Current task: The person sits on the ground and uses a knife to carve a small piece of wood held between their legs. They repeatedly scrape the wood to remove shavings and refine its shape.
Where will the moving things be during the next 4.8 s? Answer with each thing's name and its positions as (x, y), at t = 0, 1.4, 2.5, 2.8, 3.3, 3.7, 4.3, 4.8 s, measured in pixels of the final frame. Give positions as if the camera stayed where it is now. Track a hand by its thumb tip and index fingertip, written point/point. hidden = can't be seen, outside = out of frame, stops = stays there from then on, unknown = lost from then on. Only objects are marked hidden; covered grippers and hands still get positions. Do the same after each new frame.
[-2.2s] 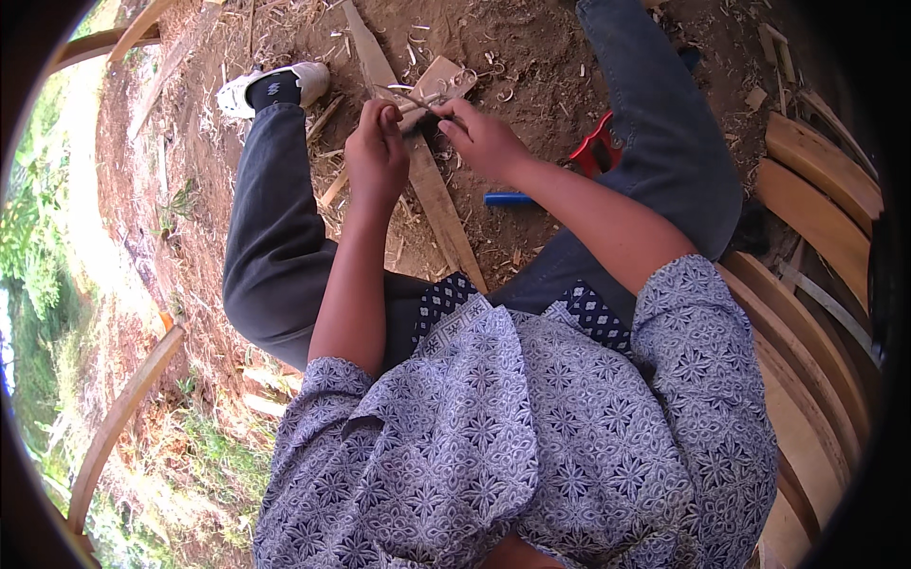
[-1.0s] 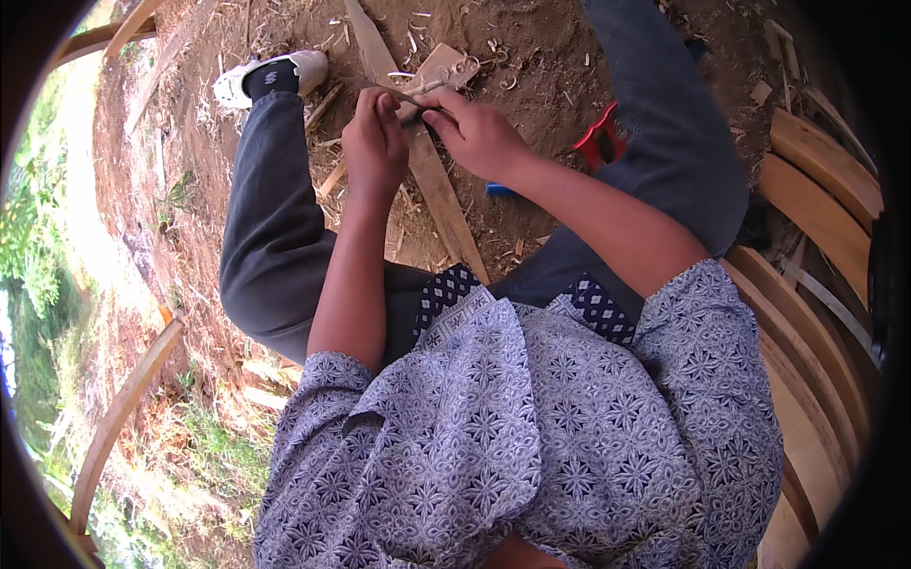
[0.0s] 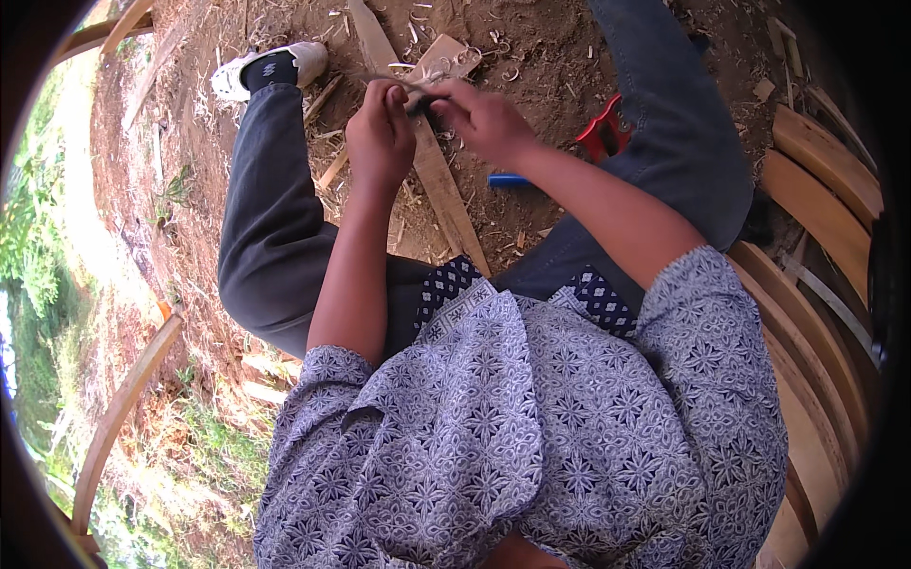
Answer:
small carving knife: (407, 85) (488, 93) (484, 87) (481, 88) (476, 85) (463, 82) (460, 96) (438, 81)
thin pale wooden stick: (414, 88) (463, 98) (464, 102) (466, 103) (466, 106) (453, 102) (398, 70) (403, 65)
left hand: (397, 86)/(399, 94) (499, 125)/(482, 125) (495, 118)/(483, 120) (494, 117)/(483, 121) (500, 122)/(486, 128) (475, 110)/(471, 110) (389, 75)/(391, 75) (387, 69)/(387, 69)
right hand: (439, 101)/(440, 93) (498, 97)/(517, 94) (488, 87)/(523, 86) (487, 90)/(524, 88) (478, 91)/(513, 87) (469, 86)/(503, 83) (478, 122)/(473, 102) (444, 110)/(440, 82)

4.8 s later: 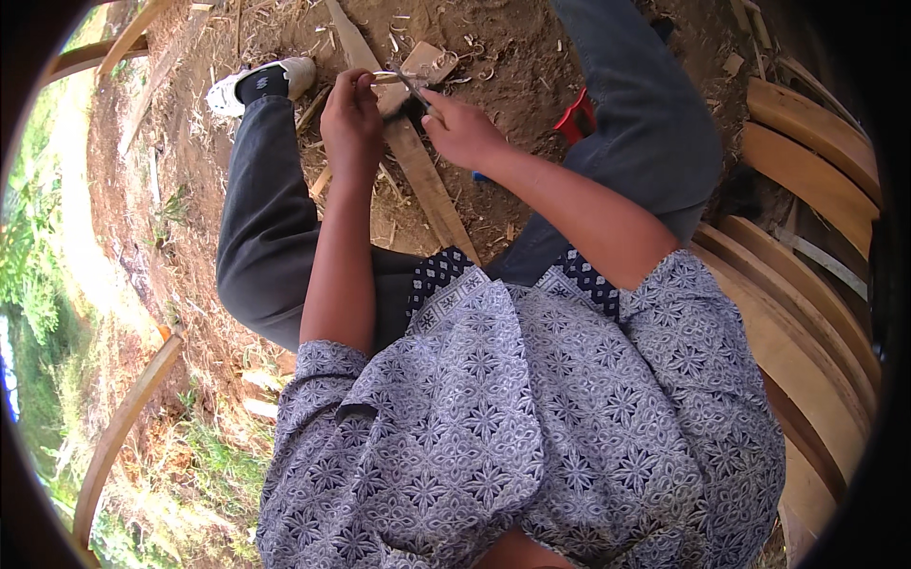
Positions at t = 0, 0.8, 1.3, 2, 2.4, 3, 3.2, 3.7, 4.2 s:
small carving knife: (414, 90) (404, 82) (391, 83) (400, 85) (406, 85) (375, 76) (422, 80) stops
right hand: (421, 117)/(417, 90) (420, 110)/(408, 83) (423, 120)/(407, 86) (420, 113)/(407, 83) (427, 116)/(414, 87) (409, 118)/(393, 84) (438, 114)/(424, 85) stops

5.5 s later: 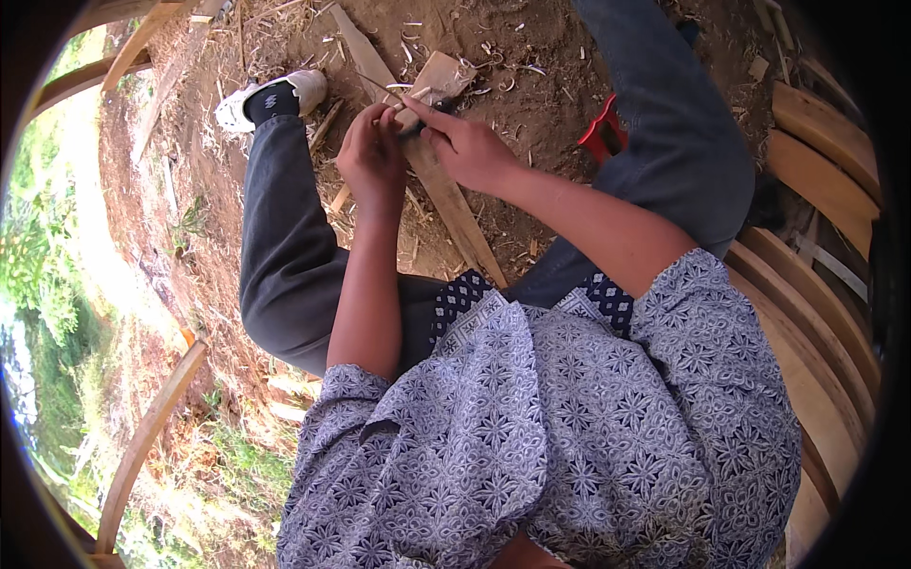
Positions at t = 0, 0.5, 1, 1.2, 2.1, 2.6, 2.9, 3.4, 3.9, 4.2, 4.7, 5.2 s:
small carving knife: (393, 91) (428, 99) (432, 110) (443, 112) (451, 101) (462, 91) (454, 96) (448, 104) (467, 96) (446, 112) (443, 108) (423, 91)
thin pale wooden stick: (400, 105) (417, 115) (434, 129) (437, 131) (445, 120) (449, 121) (449, 122) (450, 123) (443, 127) (442, 129) (444, 132) (398, 116)
left hand: (388, 109)/(388, 107) (418, 124)/(411, 125) (458, 143)/(444, 142) (457, 141)/(445, 144) (469, 127)/(463, 134) (474, 126)/(466, 137) (475, 128)/(466, 140) (477, 131)/(466, 142) (466, 130)/(458, 141) (466, 132)/(458, 142) (468, 139)/(458, 148) (405, 107)/(403, 108)
right hand: (434, 131)/(415, 97) (451, 121)/(440, 102) (445, 114)/(463, 113) (453, 119)/(470, 115) (462, 103)/(485, 97) (468, 92)/(490, 86) (462, 97)/(493, 87) (454, 107)/(487, 93) (473, 95)/(503, 96) (451, 114)/(483, 101) (448, 115)/(482, 100) (433, 106)/(459, 101)

